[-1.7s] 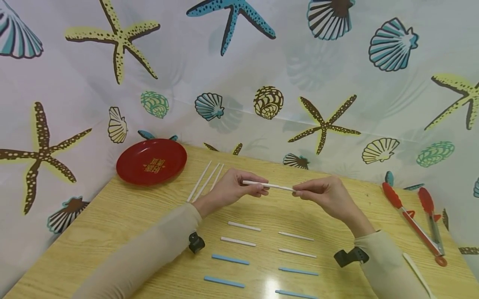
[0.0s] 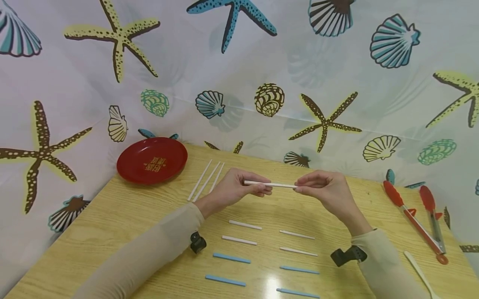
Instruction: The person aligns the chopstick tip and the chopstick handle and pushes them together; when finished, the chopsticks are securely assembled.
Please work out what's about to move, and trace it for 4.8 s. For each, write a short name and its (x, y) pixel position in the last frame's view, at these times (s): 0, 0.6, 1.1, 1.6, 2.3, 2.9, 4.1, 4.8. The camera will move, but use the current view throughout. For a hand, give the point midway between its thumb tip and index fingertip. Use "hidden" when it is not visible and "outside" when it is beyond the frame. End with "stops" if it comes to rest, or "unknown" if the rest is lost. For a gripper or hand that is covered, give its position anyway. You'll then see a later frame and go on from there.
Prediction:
white chopstick: (278, 184) (277, 182) (278, 180) (278, 185) (265, 178) (237, 180) (223, 186) (224, 187)
left hand: (253, 180) (254, 179) (255, 178) (253, 184) (242, 187) (225, 184) (212, 188) (212, 187)
right hand: (280, 182) (277, 180) (274, 178) (269, 181) (273, 174) (276, 219) (276, 225) (278, 226)

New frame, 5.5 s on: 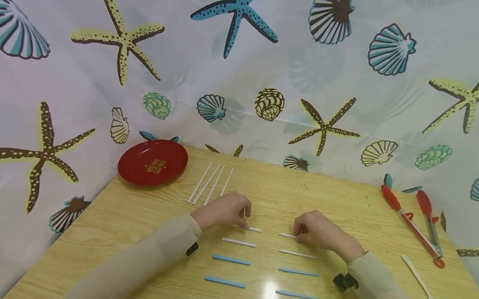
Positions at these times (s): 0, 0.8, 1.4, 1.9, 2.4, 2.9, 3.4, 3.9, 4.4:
white chopstick handle: (247, 228) (246, 228) (247, 227) (252, 206) (261, 194) (262, 188) stops
white chopstick tip: (293, 237) (295, 237) (295, 234) (304, 218) (304, 199) (303, 196) stops
left hand: (235, 214) (233, 222) (232, 218) (241, 202) (250, 191) (250, 184) (251, 186) stops
right hand: (277, 228) (278, 227) (277, 225) (281, 211) (283, 195) (282, 191) stops

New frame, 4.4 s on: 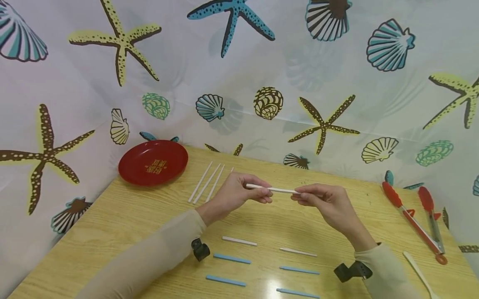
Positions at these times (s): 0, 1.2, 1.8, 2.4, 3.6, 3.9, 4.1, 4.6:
white chopstick handle: (263, 188) (271, 206) (259, 205) (244, 199) (231, 202) stops
white chopstick tip: (299, 193) (297, 185) (270, 172) (252, 172) (239, 180) stops
left hand: (255, 185) (255, 204) (248, 196) (233, 190) (222, 194) stops
right hand: (281, 189) (275, 181) (269, 193) (275, 238) (278, 242) stops

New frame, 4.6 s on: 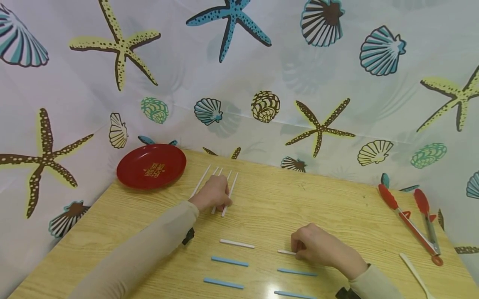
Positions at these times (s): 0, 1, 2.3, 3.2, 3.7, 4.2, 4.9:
white chopstick handle: (237, 243) (238, 244) (239, 224) (255, 201) (256, 200) (257, 201) (257, 205)
white chopstick tip: (293, 253) (294, 253) (297, 238) (302, 207) (298, 206) stops
left hand: (217, 196) (225, 236) (228, 217) (244, 198) (245, 197) (247, 198) (248, 202)
right hand: (277, 244) (277, 243) (278, 229) (280, 202) (277, 202) stops

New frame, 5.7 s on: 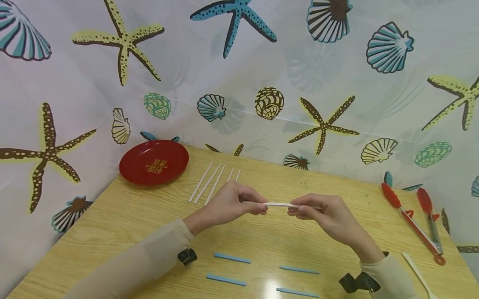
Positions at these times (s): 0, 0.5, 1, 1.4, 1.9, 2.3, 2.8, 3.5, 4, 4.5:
white chopstick handle: (261, 203) (263, 218) (260, 216) (254, 205) (241, 202) (239, 206) stops
white chopstick tip: (299, 206) (299, 203) (283, 184) (265, 171) (249, 174) (248, 182) (246, 185) (244, 182) stops
left hand: (252, 201) (252, 212) (254, 209) (246, 194) (233, 191) (231, 196) (230, 196) (227, 197) (236, 222) (224, 250)
right hand: (277, 202) (274, 198) (273, 183) (271, 229) (274, 259) stops

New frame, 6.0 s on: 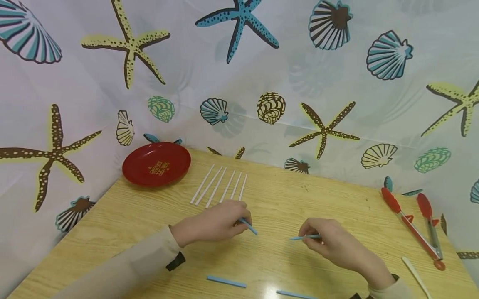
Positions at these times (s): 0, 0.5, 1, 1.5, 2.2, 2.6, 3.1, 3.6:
blue chopstick handle: (244, 222) (254, 204) (259, 203) (259, 203) (259, 203) (260, 203) (261, 201) (259, 206)
blue chopstick tip: (308, 237) (310, 214) (305, 209) (302, 209) (301, 209) (301, 209) (301, 207) (299, 213)
left hand: (236, 220) (246, 202) (250, 200) (252, 201) (253, 201) (254, 200) (255, 198) (253, 203)
right hand: (282, 229) (284, 209) (280, 203) (279, 204) (278, 204) (277, 204) (277, 202) (274, 206)

